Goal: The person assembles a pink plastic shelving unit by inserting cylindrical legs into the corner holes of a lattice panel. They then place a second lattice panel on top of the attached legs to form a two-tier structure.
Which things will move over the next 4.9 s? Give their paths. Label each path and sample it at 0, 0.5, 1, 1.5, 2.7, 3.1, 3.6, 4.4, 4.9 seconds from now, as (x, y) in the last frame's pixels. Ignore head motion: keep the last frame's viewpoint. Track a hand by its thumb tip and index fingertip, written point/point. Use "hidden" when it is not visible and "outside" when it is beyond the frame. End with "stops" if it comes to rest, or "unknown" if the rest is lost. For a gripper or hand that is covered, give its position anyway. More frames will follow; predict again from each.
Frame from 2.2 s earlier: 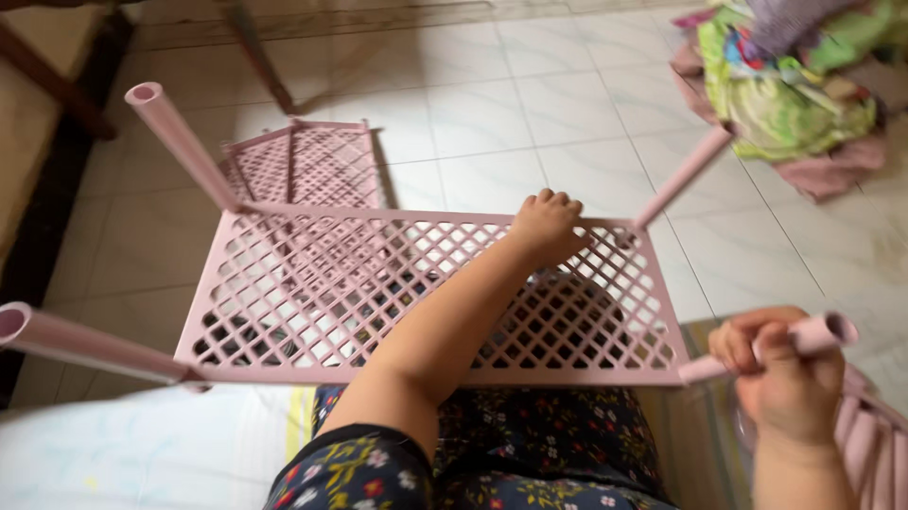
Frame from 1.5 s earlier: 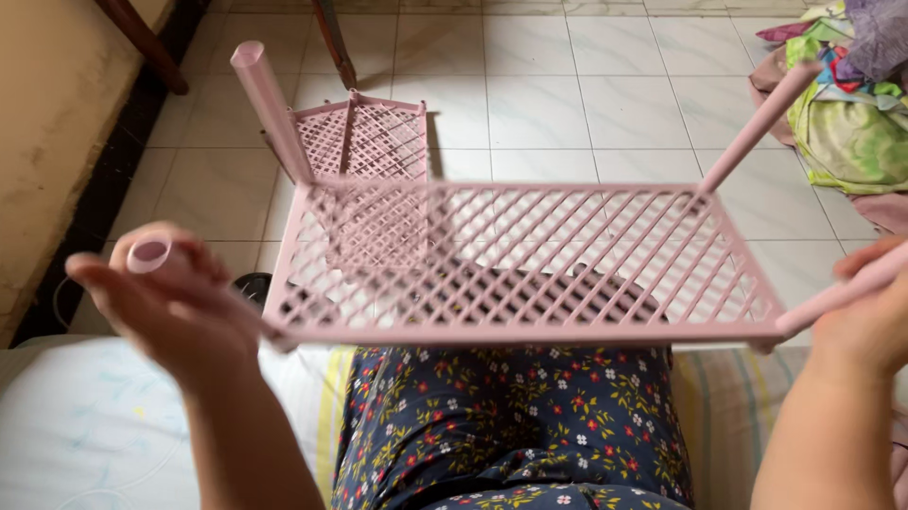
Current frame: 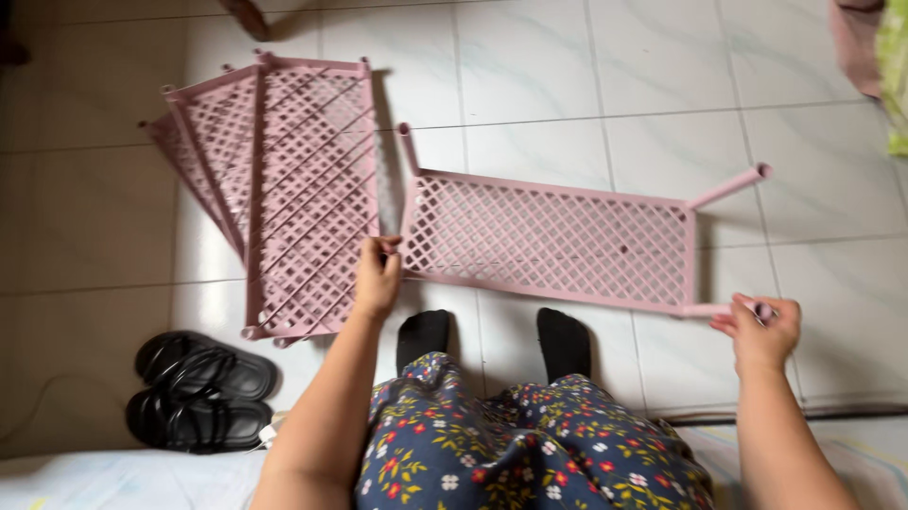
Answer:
pink lattice panel with four legs: (550, 244) (560, 275) stops
pink lattice shelf panel: (315, 195) (315, 195) (343, 186) (221, 185) (557, 434) (511, 433) (522, 446) (545, 383) (530, 375)
left hand: (395, 251)/(389, 250) (417, 287)/(383, 254) (399, 314)/(405, 293) outside (344, 447)/(290, 384) (554, 509)/(544, 420) outside (259, 348)/(238, 358) (240, 335)/(236, 354)
right hand: (735, 299)/(759, 296) (741, 347)/(809, 344) (697, 370)/(736, 335) (732, 373)/(765, 348) outside/(895, 489) outside/(552, 471) (787, 399)/(828, 351) (703, 429)/(742, 376) (588, 413)/(602, 347)

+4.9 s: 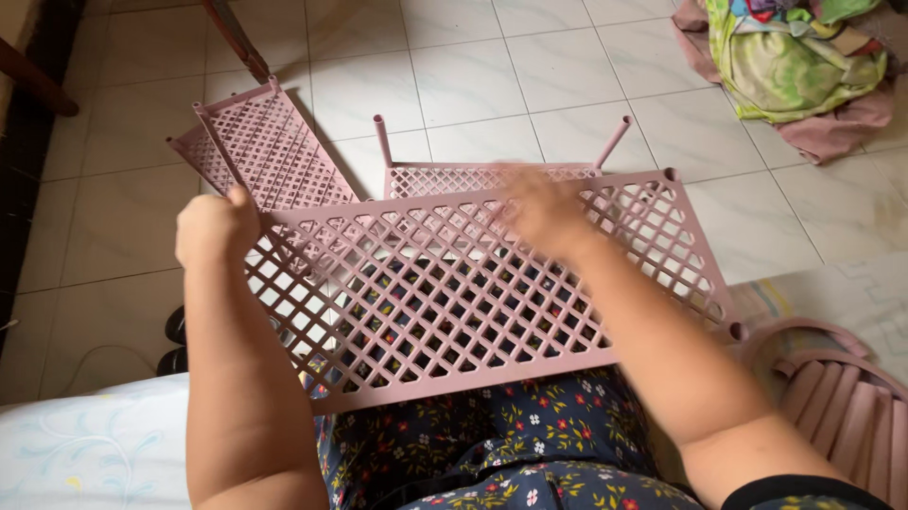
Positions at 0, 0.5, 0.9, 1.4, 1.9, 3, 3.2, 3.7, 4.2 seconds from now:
pink lattice shelf panel: (485, 286) (450, 291) (461, 236) (479, 251) (464, 265) (479, 272) (480, 271) (468, 283) (475, 286)
left hand: (243, 183)/(239, 214) (580, 396)/(596, 336) (402, 314)/(378, 254) (477, 297)/(442, 228) (460, 275)/(407, 219) (217, 312)/(220, 264) (251, 352)/(259, 312) (242, 358)/(251, 321) (249, 366)/(256, 336)
right hand: (491, 214)/(494, 169) (642, 149)/(646, 163) (662, 169)/(667, 189) (552, 176)/(557, 172) (506, 222)/(497, 183) (783, 265)/(758, 214) (730, 316)/(735, 253) (521, 264)/(548, 228) (543, 239)/(536, 193)

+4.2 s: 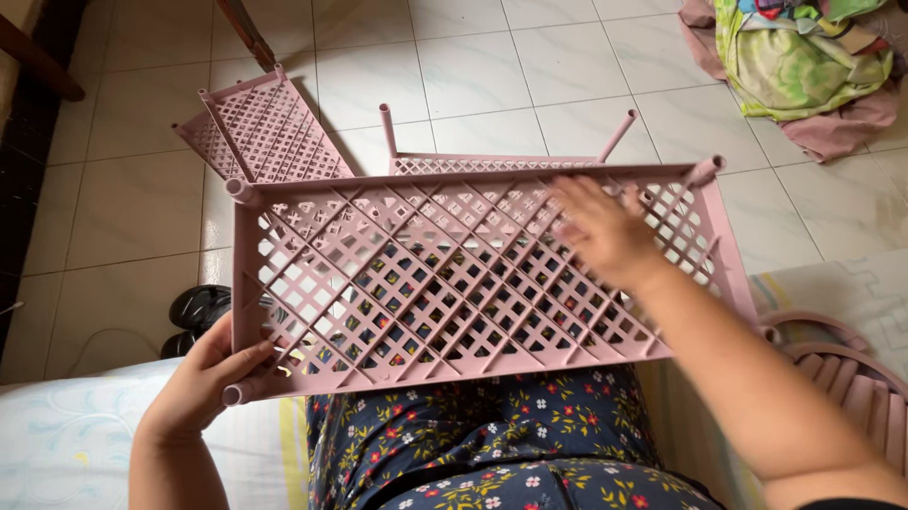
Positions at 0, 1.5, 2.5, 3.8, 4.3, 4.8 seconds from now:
pink lattice shelf panel: (485, 278) (498, 263) (493, 268) (488, 259) (488, 269) (518, 280)
left hand: (262, 348)/(269, 320) (366, 217)/(313, 174) (451, 267)/(414, 193) (352, 367)/(316, 220) (367, 311)/(280, 231) (513, 357)/(496, 271)
right hand: (555, 232)/(549, 187) (547, 253)/(572, 187) (638, 220)/(651, 178) (673, 346)/(675, 233) (634, 274)/(677, 218) (548, 301)/(548, 251)

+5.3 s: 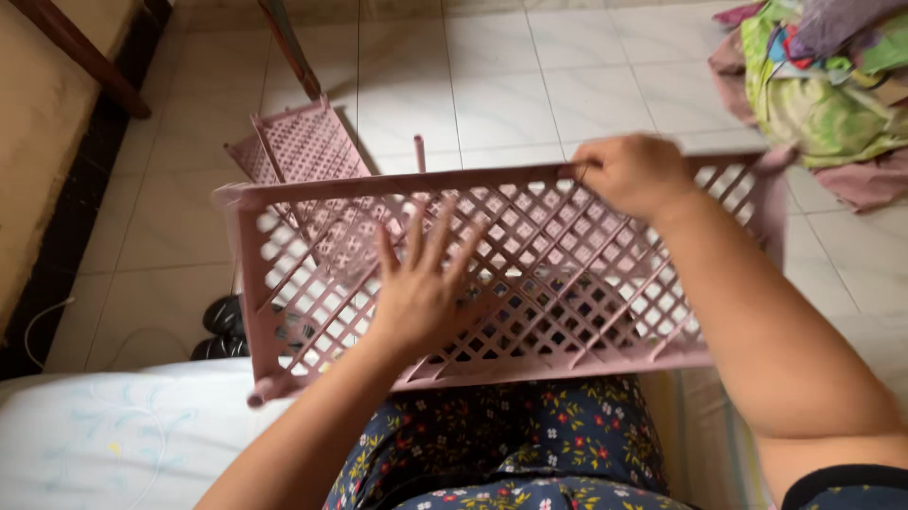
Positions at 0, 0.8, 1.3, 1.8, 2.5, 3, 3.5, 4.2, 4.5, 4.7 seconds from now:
pink lattice shelf panel: (511, 276) (493, 203) (485, 229) (503, 309) (495, 312) (507, 314) (483, 293) (510, 145) stops
left hand: (505, 298)/(482, 210) (470, 149)/(478, 134) (283, 212)/(218, 218) (376, 415)/(325, 335) (430, 243)/(418, 253) (351, 263)/(307, 215) (260, 322)/(270, 336) (373, 158)/(376, 155) (369, 156)/(376, 160) (368, 165)/(377, 169)
right hand: (572, 171)/(574, 163) (608, 164)/(602, 136) (839, 170)/(821, 190) (752, 358)/(744, 317) (593, 240)/(609, 203) (664, 235)/(690, 190) (742, 291)/(725, 293) (658, 161)/(653, 166) (643, 161)/(637, 168) (643, 160)/(637, 165)

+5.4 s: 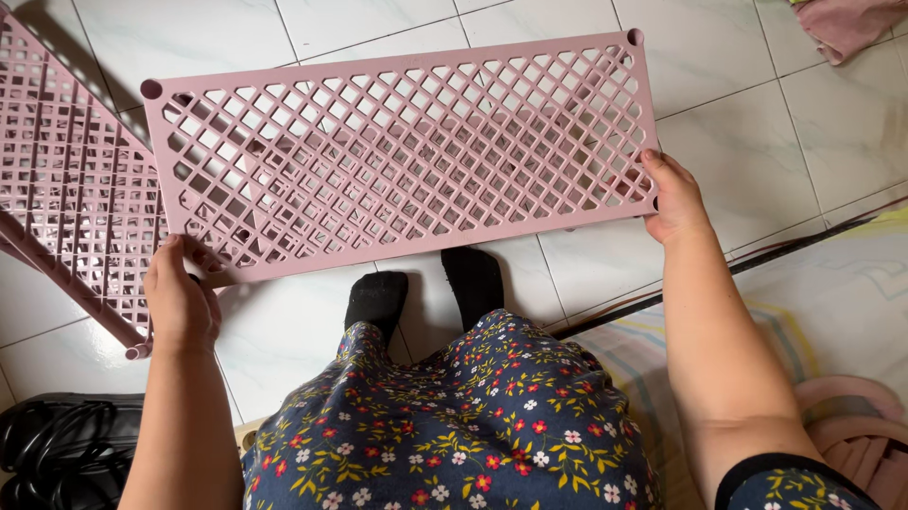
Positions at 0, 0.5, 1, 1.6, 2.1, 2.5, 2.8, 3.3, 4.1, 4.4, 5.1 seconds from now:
pink lattice shelf panel: (411, 156) (416, 162) (416, 159) (415, 155) (440, 158) (468, 174) (465, 176) (443, 180) (474, 201) (464, 189) (421, 163)
left hand: (169, 241)/(193, 246) (169, 240)/(194, 250) (175, 229)/(195, 239) (176, 218)/(197, 229) (189, 214)/(218, 231) (209, 225)/(236, 228) (212, 238)/(237, 239) (136, 142)/(172, 146) (209, 72)/(238, 103) (216, 90)/(217, 106) (215, 180)/(194, 189)
right hand: (649, 154)/(639, 150) (654, 165)/(639, 163) (659, 172)/(642, 165) (673, 160)/(642, 163) (671, 179)/(652, 173) (681, 202)/(671, 194) (677, 200)/(668, 195) (692, 128)/(680, 129) (680, 97)/(666, 105) (674, 82)/(658, 90) (653, 62)/(647, 65)

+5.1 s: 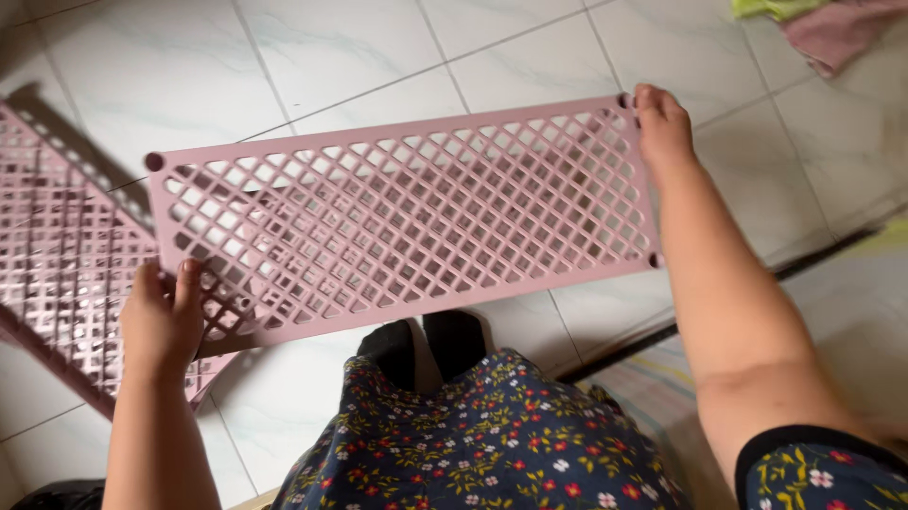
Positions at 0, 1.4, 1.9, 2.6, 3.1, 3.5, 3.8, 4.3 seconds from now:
pink lattice shelf panel: (411, 222) (378, 205) (385, 205) (389, 201) (394, 205) (395, 204) (401, 209) (403, 209)
left hand: (193, 266)/(171, 274) (184, 264)/(109, 246) (191, 260)/(113, 242) (192, 258)/(114, 239) (196, 259)/(117, 239) (195, 259)/(153, 253) (198, 259)/(163, 259) (198, 261)/(164, 259)
right hand: (644, 95)/(637, 96) (660, 183)/(685, 158) (627, 171)/(698, 140) (658, 153)/(738, 120) (659, 163)/(723, 130) (653, 166)/(721, 133) (626, 184)/(682, 150) (636, 177)/(689, 142)

